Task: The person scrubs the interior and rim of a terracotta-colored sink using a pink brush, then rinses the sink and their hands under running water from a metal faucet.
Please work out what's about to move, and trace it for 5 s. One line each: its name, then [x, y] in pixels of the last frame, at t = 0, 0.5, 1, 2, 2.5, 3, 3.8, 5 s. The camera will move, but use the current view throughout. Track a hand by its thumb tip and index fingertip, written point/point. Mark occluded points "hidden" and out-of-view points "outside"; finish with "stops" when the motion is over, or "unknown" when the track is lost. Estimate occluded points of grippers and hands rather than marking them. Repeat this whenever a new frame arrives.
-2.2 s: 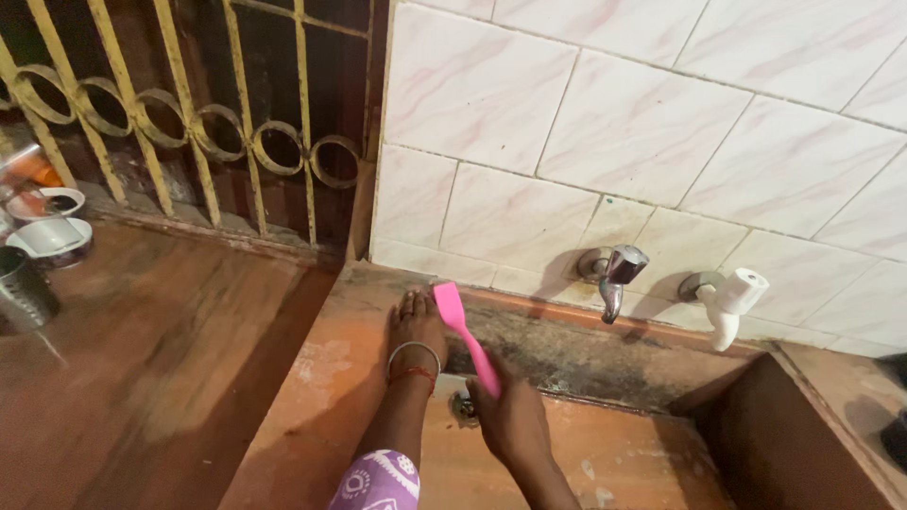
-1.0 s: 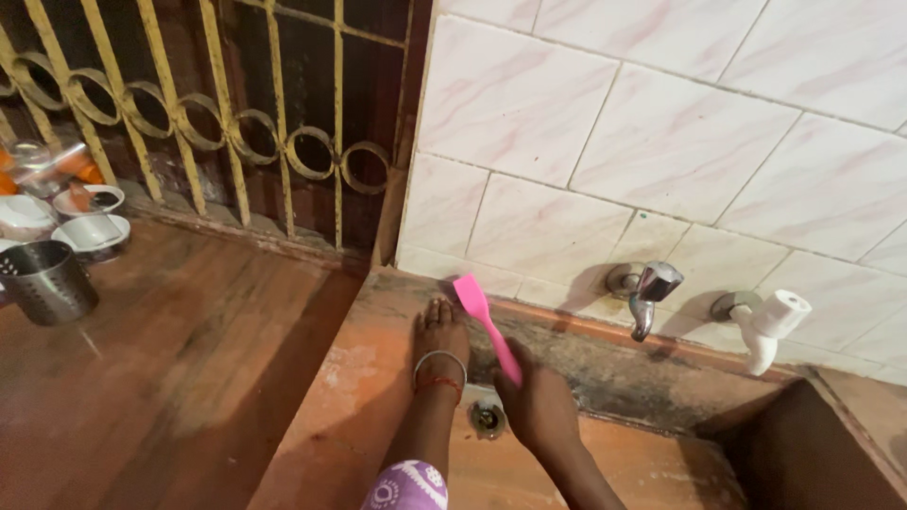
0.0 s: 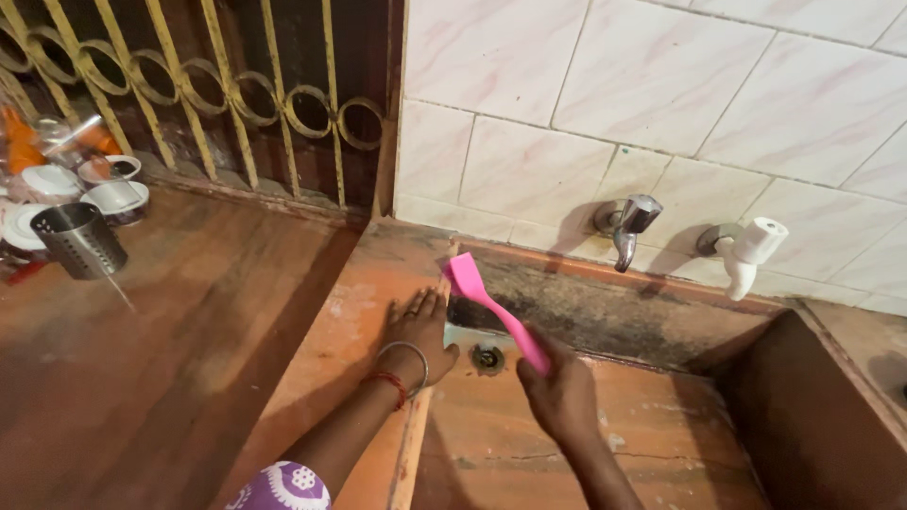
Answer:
pink scrub brush: [499, 312] [504, 320] [506, 317] [491, 355] [492, 349] [494, 354] [494, 334] [495, 331]
left hand: [452, 350]/[438, 293] [452, 348]/[437, 294] [452, 344]/[438, 295] [444, 335]/[436, 298] [457, 315]/[449, 279] [460, 307]/[451, 268] stops
right hand: [520, 362]/[531, 323] [532, 366]/[539, 329] [537, 366]/[544, 331] [522, 383]/[520, 364] [522, 382]/[516, 365] [520, 387]/[519, 379] [523, 380]/[520, 367] [522, 391]/[515, 366]

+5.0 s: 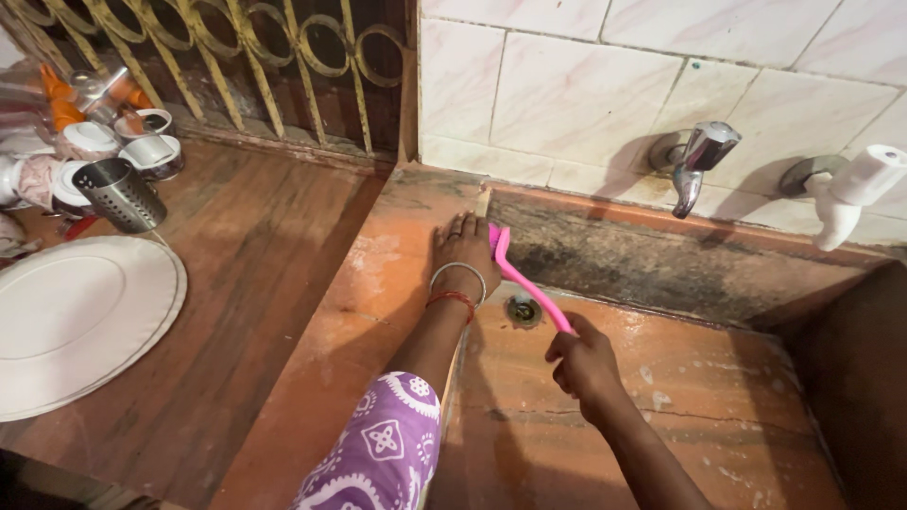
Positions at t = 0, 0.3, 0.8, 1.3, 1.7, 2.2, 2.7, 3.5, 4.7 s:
pink scrub brush: [527, 285] [528, 285] [519, 313] [523, 304] [524, 299] [524, 308] [536, 268] [517, 263] [500, 314]
right hand: [557, 349]/[550, 322] [557, 348]/[550, 321] [557, 356]/[547, 336] [557, 354]/[547, 333] [558, 353]/[548, 334] [557, 356]/[548, 336] [552, 309]/[563, 296] [509, 308]/[523, 298] [487, 319]/[494, 323]

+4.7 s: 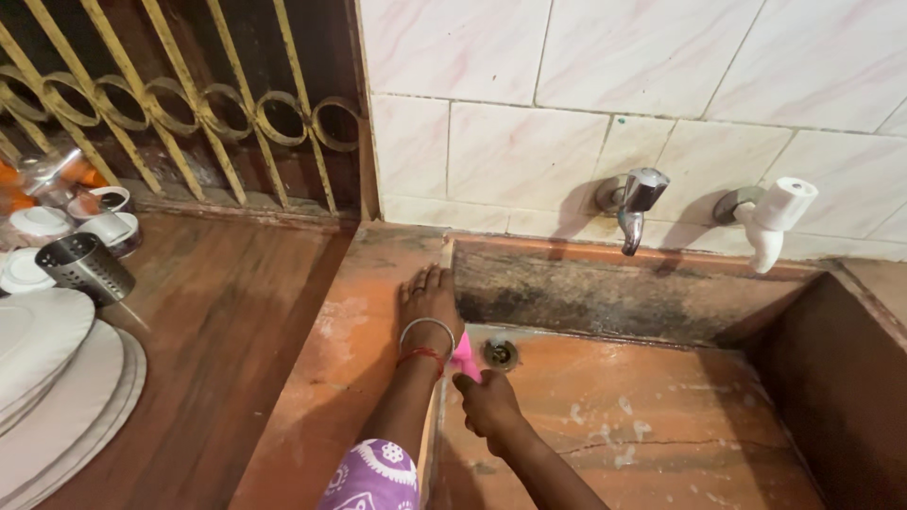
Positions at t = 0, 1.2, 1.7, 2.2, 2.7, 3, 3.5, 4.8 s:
pink scrub brush: [469, 364] [471, 348] [468, 303] [466, 339] [469, 311] [485, 302] [486, 299] [484, 323]
right hand: [457, 370]/[465, 374] [465, 362]/[474, 360] [459, 352]/[470, 349] [461, 359]/[475, 359] [463, 348]/[474, 353] [484, 349]/[494, 346] [491, 345]/[494, 351] [494, 357]/[492, 365]

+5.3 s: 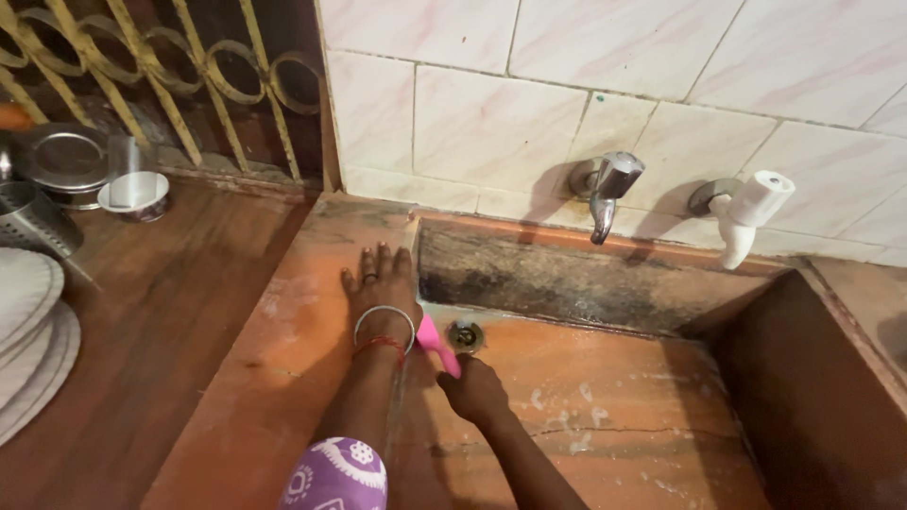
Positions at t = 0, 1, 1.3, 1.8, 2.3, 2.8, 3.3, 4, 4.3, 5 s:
pink scrub brush: [442, 351] [445, 337] [451, 336] [453, 335] [473, 337] [570, 347] [511, 359] [476, 403] [494, 404] [538, 384]
left hand: [401, 296]/[399, 252] [423, 334]/[430, 317] [422, 329]/[428, 319] [432, 334]/[434, 314] [423, 320]/[430, 312] [419, 322]/[432, 310] [413, 318]/[422, 314] [417, 316]/[424, 312] [421, 315]/[424, 308] [423, 314]/[422, 300]
right hand: [438, 377]/[452, 372] [448, 361]/[458, 341] [454, 355]/[462, 335] [453, 353]/[462, 335] [472, 361]/[489, 357] [568, 367]/[586, 367] [506, 388]/[520, 384] [497, 435]/[503, 420] [509, 441]/[519, 429] [549, 411]/[570, 406]

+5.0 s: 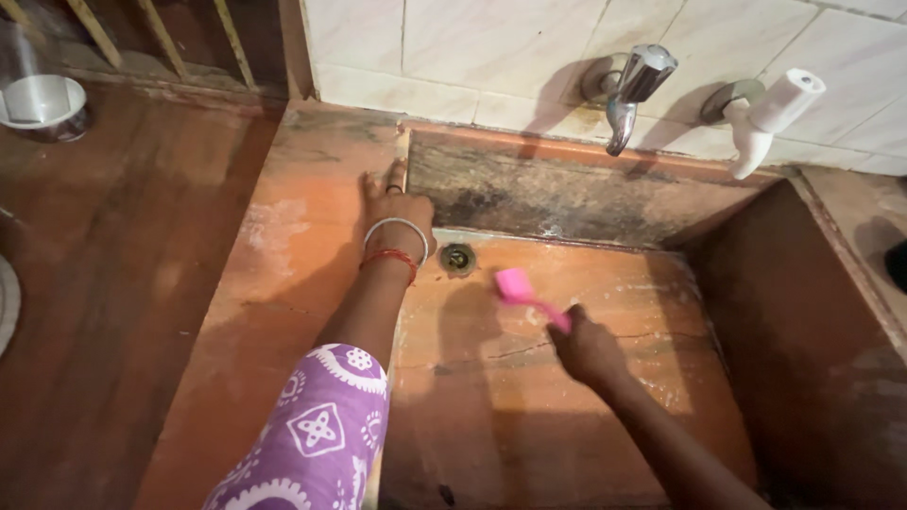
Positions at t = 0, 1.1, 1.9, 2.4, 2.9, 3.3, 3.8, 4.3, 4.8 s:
pink scrub brush: [539, 303] [621, 286] [505, 291] [545, 270] [678, 297] [510, 273] [575, 267] [691, 289] [621, 296]
right hand: [551, 328]/[570, 322] [603, 303]/[620, 303] [552, 306]/[545, 305] [560, 301]/[560, 293] [647, 308]/[650, 320] [529, 305]/[534, 300] [573, 295]/[580, 295] [674, 298]/[694, 299] [663, 312]/[671, 327]

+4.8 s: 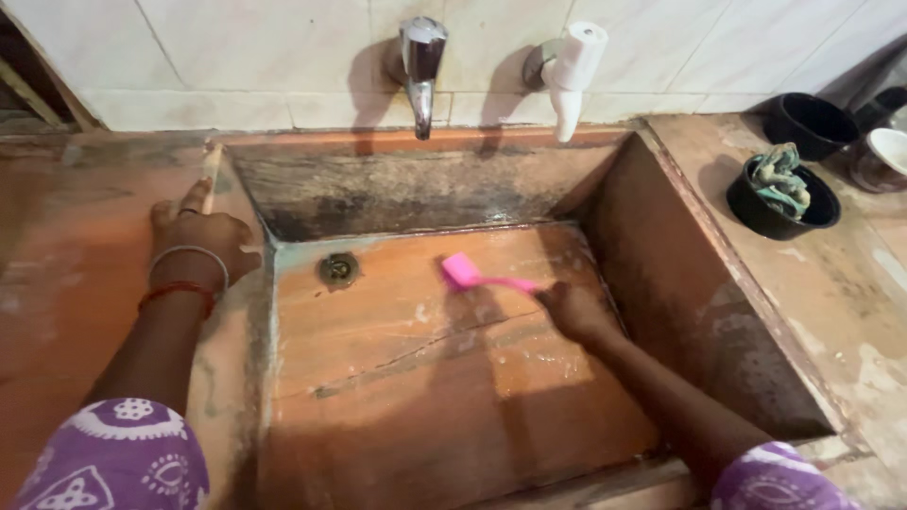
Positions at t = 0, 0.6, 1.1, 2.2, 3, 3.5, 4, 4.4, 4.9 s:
pink scrub brush: [495, 280] [326, 354] [307, 265] [289, 260] [400, 243] [733, 213] [896, 284] [872, 258] [853, 257]
left hand: [256, 262]/[250, 246] [256, 257]/[251, 242] [237, 200]/[238, 195] [212, 218]/[213, 193] [309, 244]/[321, 214] [675, 253]/[712, 202] [844, 325]/[906, 292] [814, 328]/[845, 287] [709, 292]/[750, 248]
right hand: [532, 290]/[548, 302] [360, 380]/[380, 367] [357, 283]/[350, 298] [323, 304]/[331, 322] [423, 290]/[442, 282] [737, 279]/[767, 273] [886, 355]/outside [844, 345]/[855, 325] [793, 312]/[829, 279]

